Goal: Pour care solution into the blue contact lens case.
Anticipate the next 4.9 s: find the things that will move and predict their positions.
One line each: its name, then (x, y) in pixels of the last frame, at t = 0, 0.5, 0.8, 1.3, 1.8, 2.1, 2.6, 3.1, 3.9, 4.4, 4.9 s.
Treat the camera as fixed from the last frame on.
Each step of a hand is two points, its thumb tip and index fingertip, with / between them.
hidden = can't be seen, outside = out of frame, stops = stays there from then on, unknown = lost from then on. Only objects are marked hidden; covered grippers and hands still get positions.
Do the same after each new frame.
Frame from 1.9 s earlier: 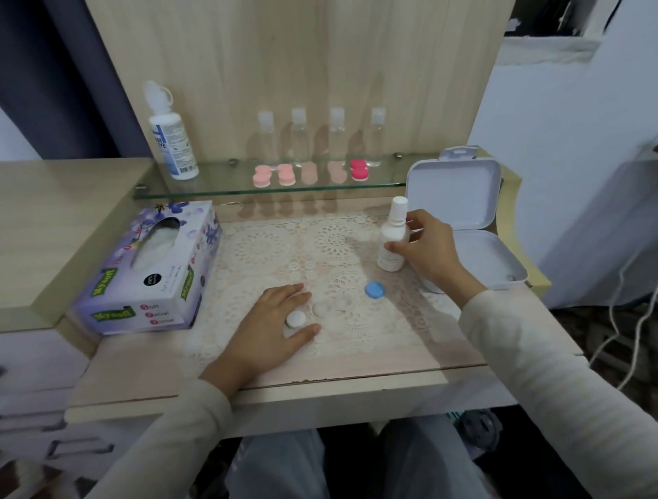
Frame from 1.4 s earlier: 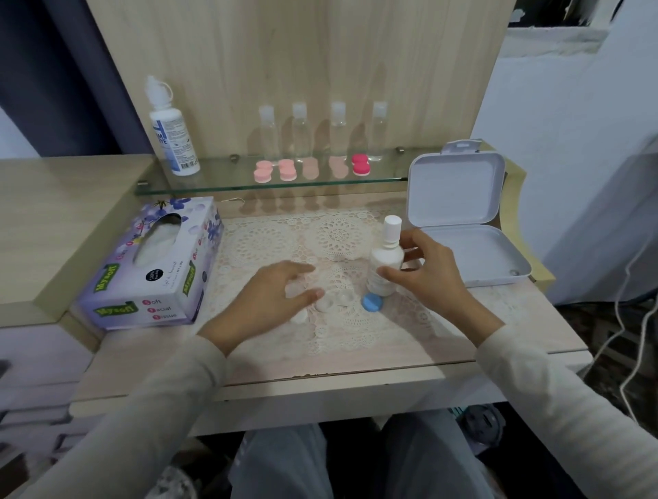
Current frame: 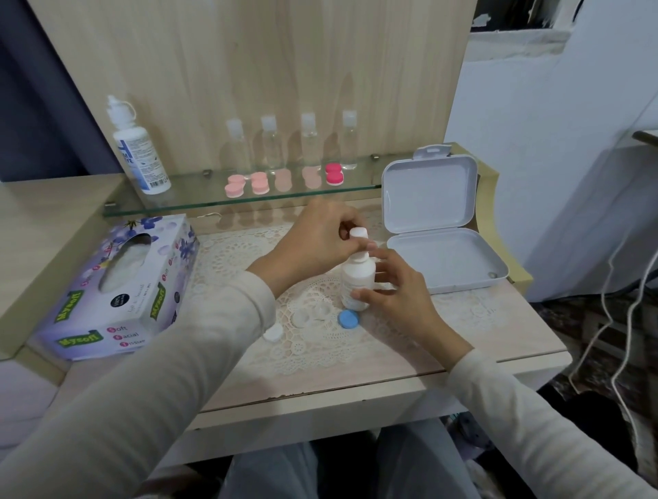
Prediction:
small white solution bottle: (358, 281) (355, 283) (355, 283) (358, 276) (346, 297) (336, 293) (331, 293) (350, 282) (356, 287) (373, 284) (363, 281)
white bottle cap: (359, 238) (354, 233) (314, 233) (277, 270) (246, 301) stops
clear contact lens case base: (311, 315) (311, 315) (311, 315) (311, 315) (293, 325) (293, 326) (293, 327) (293, 326) (293, 326) (312, 321) (312, 321)
left hand: (375, 241)/(366, 234) (383, 231)/(351, 233) (339, 236)/(323, 230) (289, 305)/(276, 290) (315, 329)/(307, 314) (313, 330)/(306, 311) (313, 329)/(306, 309) (313, 330)/(306, 310) (313, 330)/(305, 312) (310, 319)/(307, 304) (257, 297)/(256, 278)
right hand: (351, 291)/(362, 252) (343, 293)/(363, 256) (343, 296)/(357, 262) (348, 298)/(354, 264) (362, 315)/(340, 279) (361, 299)/(328, 276) (356, 296)/(323, 278) (368, 290)/(337, 265) (375, 291)/(345, 269) (363, 298)/(368, 254) (349, 292)/(371, 253)

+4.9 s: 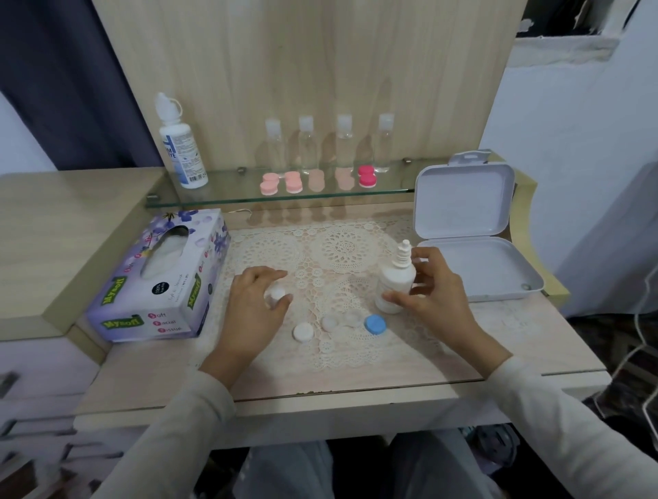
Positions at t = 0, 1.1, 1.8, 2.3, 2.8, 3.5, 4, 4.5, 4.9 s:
small white solution bottle: (395, 284) (394, 284) (395, 284) (394, 285) (402, 258) (393, 241) (270, 168) (222, 159) (221, 159)
white bottle cap: (275, 294) (401, 235) (402, 248) (405, 245) (411, 218) (398, 203) (268, 115) (210, 116) (209, 115)
left hand: (287, 293)/(286, 275) (405, 238)/(409, 217) (401, 245)/(417, 232) (408, 244)/(429, 225) (308, 291)/(307, 281) (284, 308)/(284, 287) (201, 244)/(199, 223) (187, 259)/(193, 232) (187, 260)/(193, 232)
right hand: (380, 294)/(404, 257) (384, 294)/(406, 264) (384, 293)/(408, 268) (385, 295)/(407, 266) (391, 266)/(411, 233) (380, 249)/(402, 219) (258, 177)/(280, 143) (213, 165)/(228, 139) (218, 165)/(236, 133)

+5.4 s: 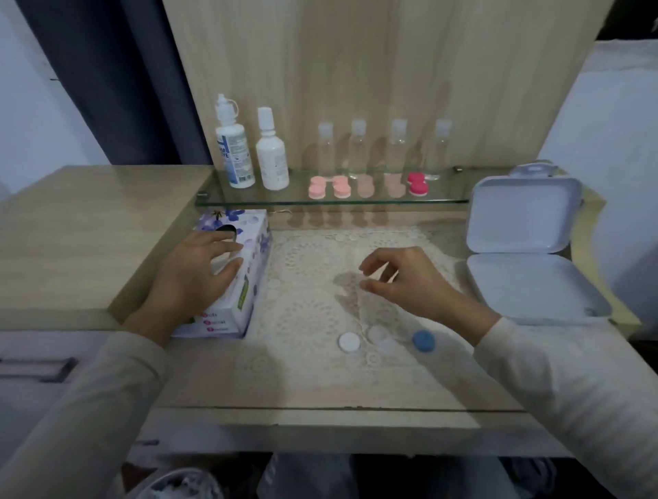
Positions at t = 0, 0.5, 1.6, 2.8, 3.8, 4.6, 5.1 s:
white lens case lid: (350, 342) (350, 343) (378, 333) stops
blue lens case lid: (424, 341) (424, 341) (424, 341) (424, 341) (424, 341) (425, 339) (422, 327)
left hand: (240, 258)/(235, 249) (358, 356)/(360, 341) (387, 343)/(384, 322) (396, 336)/(382, 306) (396, 326)/(376, 316) (394, 347)/(381, 317) (383, 344)/(383, 314)
right hand: (358, 284)/(360, 271) (393, 339)/(393, 310) (393, 341)/(396, 324) (396, 341)/(395, 326) (393, 342)/(396, 329) (402, 348)/(403, 315) (415, 331)/(403, 317)

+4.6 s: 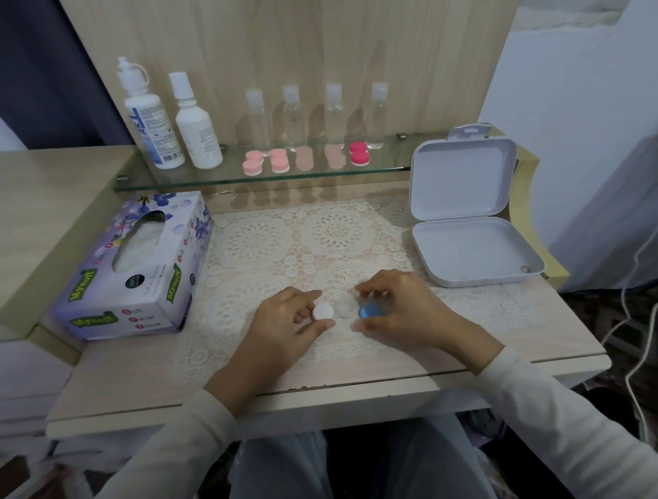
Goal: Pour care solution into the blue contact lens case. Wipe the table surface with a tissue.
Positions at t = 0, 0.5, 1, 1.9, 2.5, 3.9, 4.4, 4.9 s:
clear contact lens case base: (337, 310) (334, 311) (332, 311) (332, 312) (332, 312) (333, 316) (371, 248) (388, 147)
white lens case lid: (323, 312) (320, 311) (320, 311) (320, 311) (320, 311) (320, 313) (364, 239) (383, 139)
blue lens case lid: (370, 311) (366, 299) (344, 305) (343, 307) (343, 309) (344, 315) (380, 252) (392, 151)
left hand: (337, 322)/(326, 294) (328, 321)/(327, 290) (328, 319)/(328, 295) (327, 319)/(328, 298) (326, 319)/(328, 297) (325, 319)/(330, 296) (299, 271)/(301, 253) (299, 265)/(292, 241)
right hand: (347, 322)/(349, 289) (359, 304)/(347, 291) (349, 303)/(332, 295) (342, 306)/(329, 301) (347, 305)/(332, 301) (351, 313)/(329, 307) (379, 258)/(375, 248) (388, 148)/(396, 149)

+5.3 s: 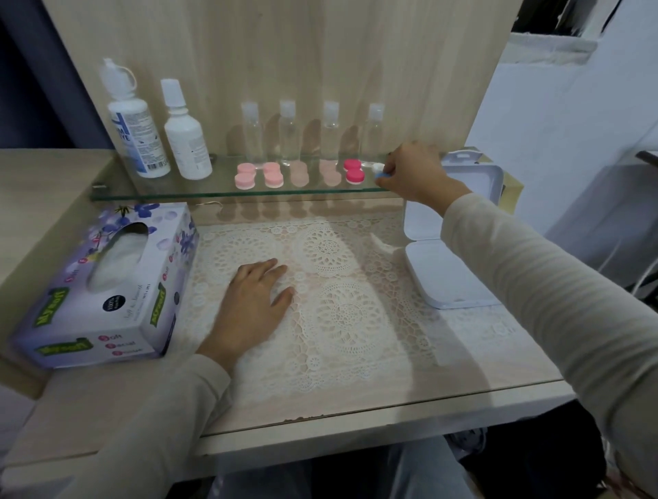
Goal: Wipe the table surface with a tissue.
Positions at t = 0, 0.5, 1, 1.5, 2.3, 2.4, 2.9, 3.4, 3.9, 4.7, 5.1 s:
white tissue: hidden hidden hidden hidden (133, 249) (132, 250) (114, 265) (152, 242) (287, 308) (304, 302) (304, 294)
left hand: (291, 283)/(284, 257) (294, 283)/(284, 259) (284, 287)/(281, 270) (153, 249)/(161, 244) (111, 259)/(127, 271) (111, 257)/(124, 271) (104, 230)/(114, 236) (143, 206)/(146, 209) (282, 262)/(281, 267) (305, 307)/(302, 260) (298, 304)/(302, 275)
right hand: (382, 171)/(393, 173) (373, 171)/(394, 173) (322, 277)/(320, 260) (272, 314)/(276, 287) (274, 313)/(276, 286) (274, 312)/(276, 286) (273, 313)/(276, 285) (275, 300)/(276, 286) (300, 299)/(313, 302) (318, 294)/(307, 259) (321, 287)/(305, 277)

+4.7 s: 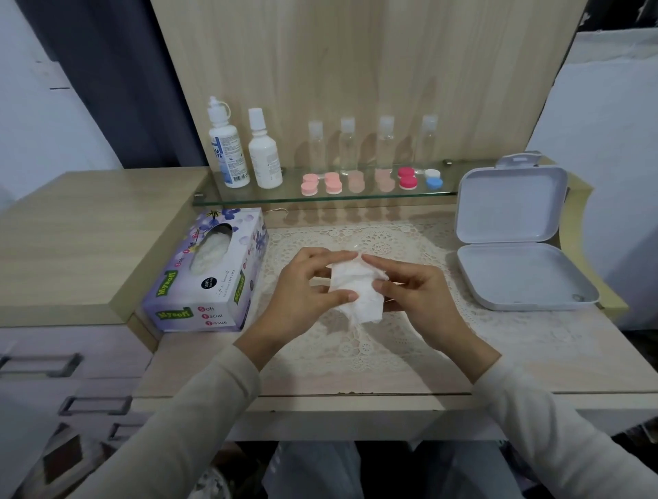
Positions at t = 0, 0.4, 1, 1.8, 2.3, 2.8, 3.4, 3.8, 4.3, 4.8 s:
white tissue: (358, 289) (358, 282) (359, 298) (406, 313) (399, 308) hidden hidden hidden hidden hidden
left hand: (359, 294)/(357, 252) (353, 291)/(357, 265) (357, 303)/(355, 293) (303, 322)/(300, 302) (301, 317)/(299, 292) (293, 307)/(298, 284) stops
right hand: (371, 284)/(362, 251) (374, 278)/(360, 266) (364, 301)/(365, 295) (389, 330)/(380, 324) (400, 333)/(387, 303) (335, 318)/(321, 290) (446, 347)/(417, 311) (356, 321)/(338, 298) (391, 300)/(376, 278) (355, 385)/(325, 359)

